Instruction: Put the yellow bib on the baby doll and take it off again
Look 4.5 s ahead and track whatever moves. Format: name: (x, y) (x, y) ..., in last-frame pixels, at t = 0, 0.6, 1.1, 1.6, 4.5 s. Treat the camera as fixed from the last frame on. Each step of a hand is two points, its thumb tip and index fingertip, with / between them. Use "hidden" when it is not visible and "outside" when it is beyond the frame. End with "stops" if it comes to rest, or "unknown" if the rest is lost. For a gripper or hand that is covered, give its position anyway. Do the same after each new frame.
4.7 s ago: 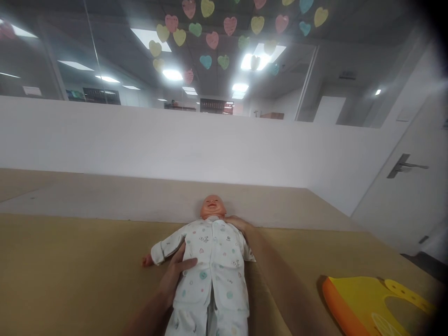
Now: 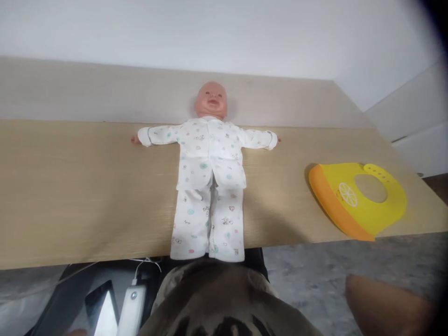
yellow bib with orange pocket: (354, 199) (354, 199) (354, 199) (354, 199) (345, 197)

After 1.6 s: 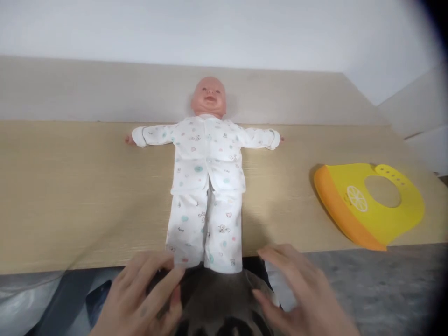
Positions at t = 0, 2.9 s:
yellow bib with orange pocket: (364, 203) (352, 201)
left hand: (173, 277)/(183, 271) (147, 184)/(152, 183)
right hand: (256, 286)/(252, 254) (369, 180)/(366, 182)

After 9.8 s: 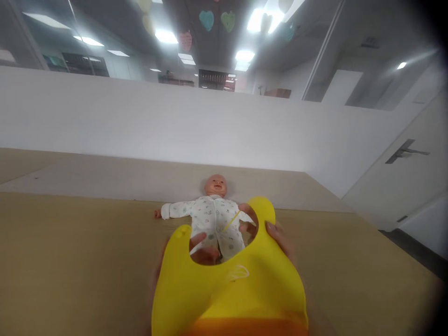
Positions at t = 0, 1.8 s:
yellow bib with orange pocket: (231, 285) (217, 222)
right hand: (264, 221)/(248, 206) (231, 189)/(227, 191)

